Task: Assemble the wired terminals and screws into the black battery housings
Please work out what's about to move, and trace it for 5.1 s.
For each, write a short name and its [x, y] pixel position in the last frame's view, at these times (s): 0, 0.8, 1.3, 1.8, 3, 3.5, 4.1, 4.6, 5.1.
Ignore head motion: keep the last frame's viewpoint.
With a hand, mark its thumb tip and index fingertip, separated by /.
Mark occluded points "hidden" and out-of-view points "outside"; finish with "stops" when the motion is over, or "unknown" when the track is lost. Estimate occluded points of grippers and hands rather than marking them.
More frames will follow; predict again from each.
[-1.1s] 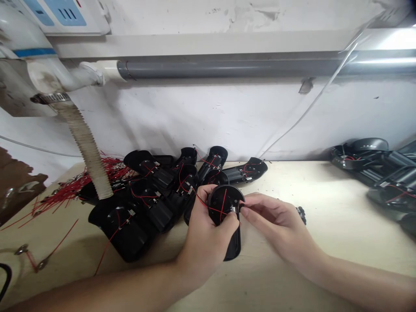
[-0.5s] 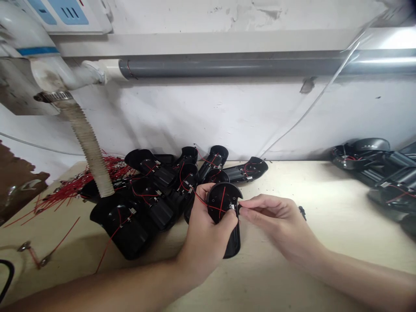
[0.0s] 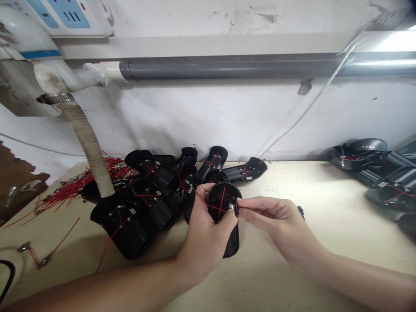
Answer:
black battery housing with red wires: [224, 217] [225, 217] [224, 218] [225, 221] [228, 222] [228, 224] [240, 240] stops
small black plastic insert: [237, 209] [238, 209] [238, 210] [240, 217] [244, 225] hidden hidden hidden hidden
left hand: [230, 208]/[220, 196] [233, 209]/[222, 196] [232, 209]/[218, 194] [238, 213]/[231, 209] [247, 227]/[229, 195] [253, 236]/[242, 199] [271, 282]/[274, 225] [270, 276]/[271, 228] [291, 297]/[278, 221]
right hand: [238, 210]/[234, 204] [239, 210]/[236, 209] [240, 211]/[238, 209] [243, 219]/[247, 217] [245, 230]/[255, 225] [246, 232]/[239, 194] [253, 261]/[236, 195] [246, 247]/[233, 191] [248, 242]/[235, 188]

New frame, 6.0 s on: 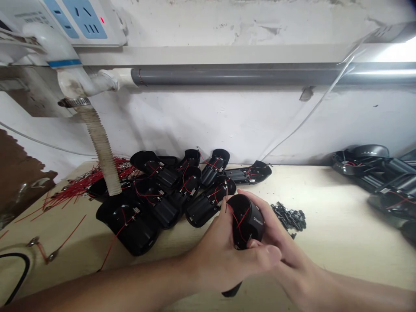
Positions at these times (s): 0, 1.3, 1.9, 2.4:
black battery housing with red wires: [244, 232] [243, 212] [244, 213] [243, 206]
left hand: [289, 255]/[276, 230] [245, 231]/[245, 197] [247, 227]/[242, 198] [245, 222]/[225, 186]
right hand: [251, 241]/[242, 195] [249, 218]/[241, 196] [249, 221]/[240, 193] [250, 205]/[246, 192]

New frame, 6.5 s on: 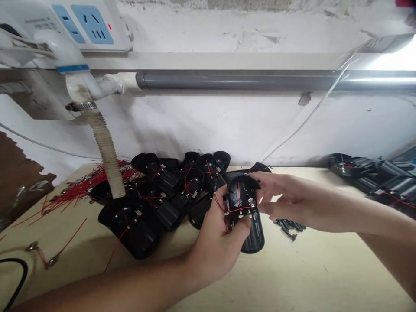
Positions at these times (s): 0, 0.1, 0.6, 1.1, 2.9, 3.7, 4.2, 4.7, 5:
black battery housing with red wires: [245, 213] [245, 213] [245, 216] [243, 230] [245, 227] [236, 216] stops
left hand: [251, 213]/[247, 193] [251, 214]/[246, 193] [255, 217]/[245, 198] [252, 218]/[241, 208] [252, 218]/[242, 209] [242, 207]/[228, 191] [245, 206]/[235, 192] stops
right hand: [257, 208]/[239, 189] [257, 211]/[237, 187] [253, 215]/[236, 192] [263, 183]/[259, 180] [293, 201]/[291, 202] [249, 201]/[246, 205] [245, 204]/[246, 202] [246, 206]/[244, 201] [246, 207]/[245, 200]

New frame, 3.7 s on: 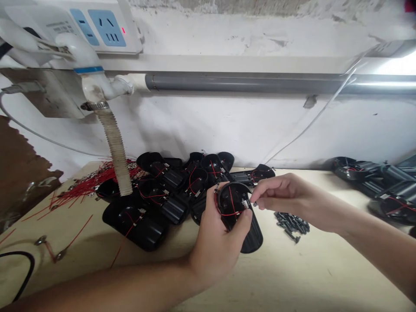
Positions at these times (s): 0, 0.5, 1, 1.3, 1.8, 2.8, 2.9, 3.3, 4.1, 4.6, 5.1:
black battery housing with red wires: [240, 217] [242, 217] [241, 216] [241, 217] [241, 218] [240, 227] stops
small black plastic insert: [253, 202] [251, 202] [251, 203] [250, 203] [251, 204] [257, 229] [257, 230] hidden hidden hidden hidden
left hand: [246, 207]/[232, 191] [250, 206]/[239, 192] [250, 205]/[238, 191] [250, 206]/[238, 194] [251, 207]/[239, 194] [270, 240]/[236, 189] [270, 241]/[237, 189] [265, 248]/[244, 197] [265, 245]/[252, 201] [263, 243]/[252, 201] [281, 246]/[254, 196]
right hand: [253, 202]/[250, 206] [250, 204]/[250, 203] [251, 206]/[248, 202] [251, 208]/[249, 200] [250, 209]/[249, 203] [261, 236]/[264, 223] [263, 238]/[266, 224] [264, 244]/[266, 222] [255, 237]/[239, 191] stops

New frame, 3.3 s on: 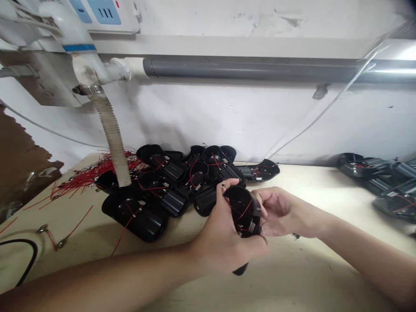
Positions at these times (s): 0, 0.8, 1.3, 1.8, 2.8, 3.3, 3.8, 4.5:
black battery housing with red wires: [244, 223] [243, 220] [243, 218] [244, 220] [244, 220] [246, 218] [248, 213] [250, 211]
left hand: [266, 242]/[245, 190] [267, 239]/[254, 195] [265, 237]/[254, 195] [283, 241]/[257, 190] [273, 243]/[263, 203] [257, 222]/[237, 177] [258, 225]/[249, 186] [254, 228]/[249, 185]
right hand: [265, 238]/[267, 217] [256, 231]/[241, 184] [255, 229]/[241, 185] [256, 230]/[241, 184] [256, 230]/[240, 185] [260, 205]/[249, 177] [260, 222]/[245, 190] [259, 224]/[247, 193]

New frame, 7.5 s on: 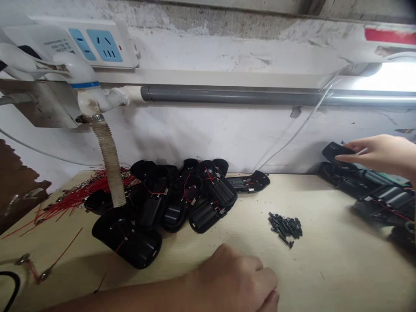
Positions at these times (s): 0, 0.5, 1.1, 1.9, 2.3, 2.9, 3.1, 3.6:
black battery housing with red wires: [344, 156] [326, 189] [251, 236] [244, 236] [244, 237] [240, 239] [239, 234] [238, 234]
small black plastic insert: hidden hidden hidden hidden hidden [248, 204] [246, 209] [244, 217]
left hand: [275, 301]/[260, 295] [271, 272]/[257, 216] [244, 231]/[234, 200] [242, 229]/[235, 201] [244, 224]/[236, 208] [240, 221]/[234, 205] [236, 217]/[228, 202] [236, 216]/[227, 200]
right hand: [334, 155]/[345, 153] [296, 180]/[322, 186] [269, 189]/[282, 200] [279, 211]/[274, 215] [276, 208]/[272, 209] [247, 203]/[244, 198] [249, 210]/[245, 207] [246, 217]/[246, 212]

